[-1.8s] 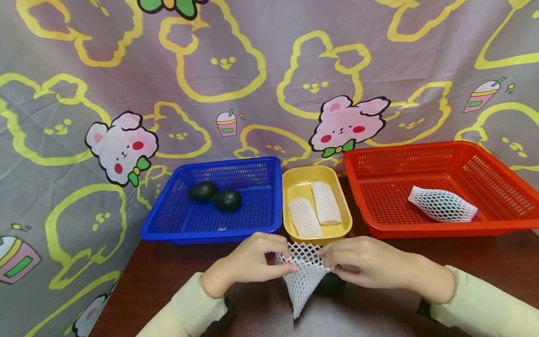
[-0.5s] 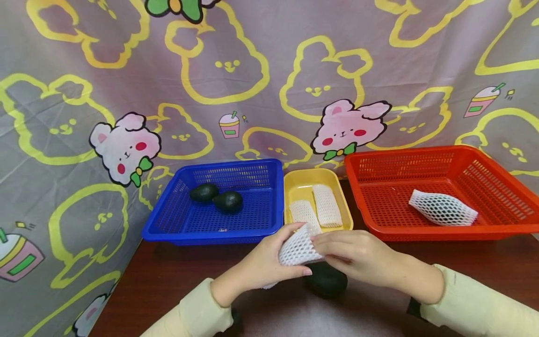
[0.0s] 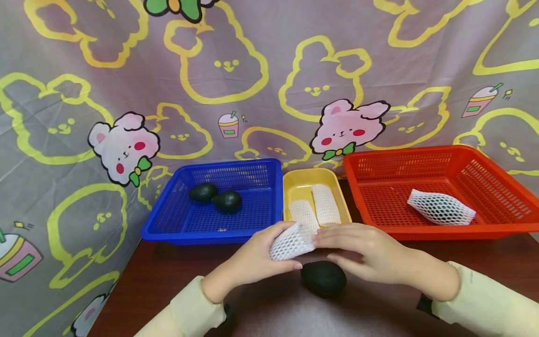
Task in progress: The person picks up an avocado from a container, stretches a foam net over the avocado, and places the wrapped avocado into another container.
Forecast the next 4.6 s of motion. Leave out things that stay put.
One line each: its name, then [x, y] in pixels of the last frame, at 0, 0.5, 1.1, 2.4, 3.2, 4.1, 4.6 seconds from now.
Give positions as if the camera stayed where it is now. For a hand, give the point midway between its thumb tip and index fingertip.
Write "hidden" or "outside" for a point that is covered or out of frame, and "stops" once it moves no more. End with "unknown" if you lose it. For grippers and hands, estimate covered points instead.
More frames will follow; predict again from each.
white foam net: [291, 244] [288, 250] [286, 266] [280, 270] [283, 273] [288, 269] [294, 271]
left hand: [301, 244] [296, 251] [293, 269] [286, 273] [289, 277] [295, 273] [304, 275]
right hand: [320, 255] [328, 256] [329, 271] [321, 278] stops

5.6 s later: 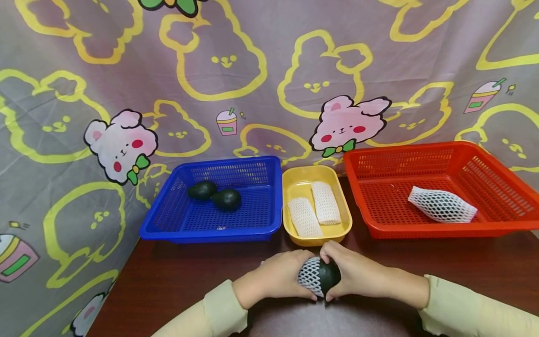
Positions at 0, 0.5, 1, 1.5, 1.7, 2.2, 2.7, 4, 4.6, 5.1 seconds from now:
white foam net: [308, 275] [308, 276] [304, 276] [309, 275] [310, 275] [315, 275] [308, 275] [319, 274] [316, 274] [314, 278]
left hand: [317, 281] [317, 280] [309, 280] [316, 279] [317, 279] [323, 279] [311, 276] [320, 277] [310, 273] [302, 276]
right hand: [326, 283] [327, 282] [329, 278] [328, 277] [328, 278] [329, 278] [331, 276] [334, 277] [338, 276] [337, 282]

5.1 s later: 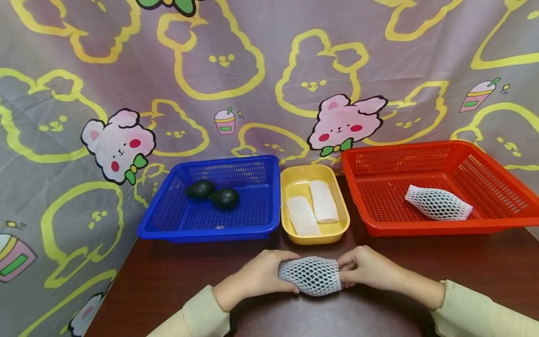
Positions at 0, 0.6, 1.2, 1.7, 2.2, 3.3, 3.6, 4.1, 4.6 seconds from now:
left hand: [300, 274] [303, 276] [298, 273] [295, 270] [288, 265] [270, 246] [264, 240] [260, 234] [256, 225]
right hand: [335, 280] [337, 282] [335, 277] [338, 272] [332, 261] [318, 279] [316, 282] [316, 279] [319, 274]

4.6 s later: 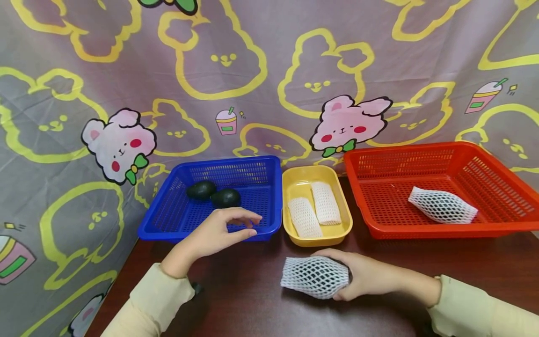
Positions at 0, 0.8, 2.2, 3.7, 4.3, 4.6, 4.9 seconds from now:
white foam net: [315, 277] [326, 271] [370, 229] [400, 199] [394, 206] stops
dark green avocado: [319, 277] [330, 271] [375, 229] [403, 199] [398, 207] stops
left hand: [258, 227] [246, 216] [224, 199] [229, 182] [226, 193] stops
right hand: [321, 277] [334, 270] [378, 228] [410, 201] [404, 209] stops

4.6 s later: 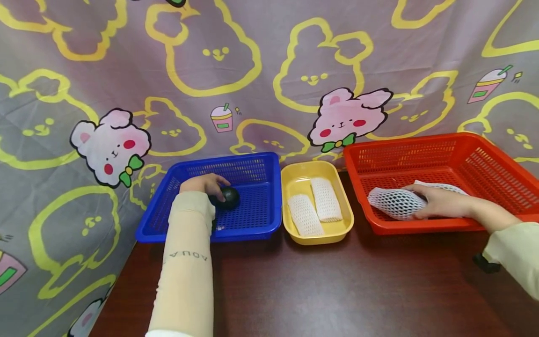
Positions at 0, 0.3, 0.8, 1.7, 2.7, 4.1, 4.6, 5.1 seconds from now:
white foam net: [396, 202] [399, 203] [399, 205] [411, 213] stops
dark green avocado: [399, 203] [401, 204] [401, 206] [409, 212] stops
dark green avocado: [226, 198] [227, 198] [227, 198] [226, 189] [219, 183] [224, 185] [239, 198] [262, 213]
left hand: [225, 193] [225, 194] [230, 196] [231, 189] [224, 184] [232, 184] [250, 195] [272, 210]
right hand: [404, 205] [403, 204] [407, 205] [411, 204] [412, 196] [372, 189] [352, 196] [340, 207]

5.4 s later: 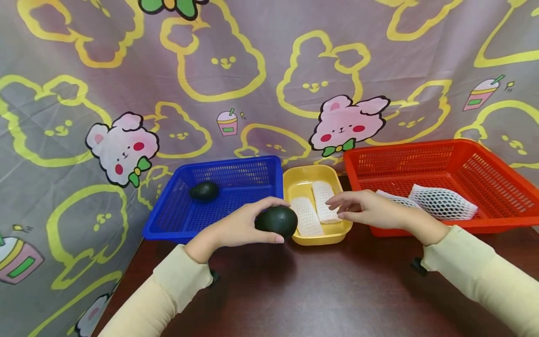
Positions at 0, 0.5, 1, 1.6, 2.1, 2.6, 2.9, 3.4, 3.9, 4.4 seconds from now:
dark green avocado: [276, 222] [295, 245] [301, 263] [308, 273] [316, 275] [320, 277] [321, 281] stops
left hand: [287, 222] [306, 246] [311, 265] [317, 275] [325, 278] [328, 279] [329, 281] [329, 283] [329, 286] [328, 282]
right hand: [334, 212] [327, 213] [321, 219] [316, 225] [312, 224] [309, 224] [309, 219] [311, 215] [313, 212] [318, 213]

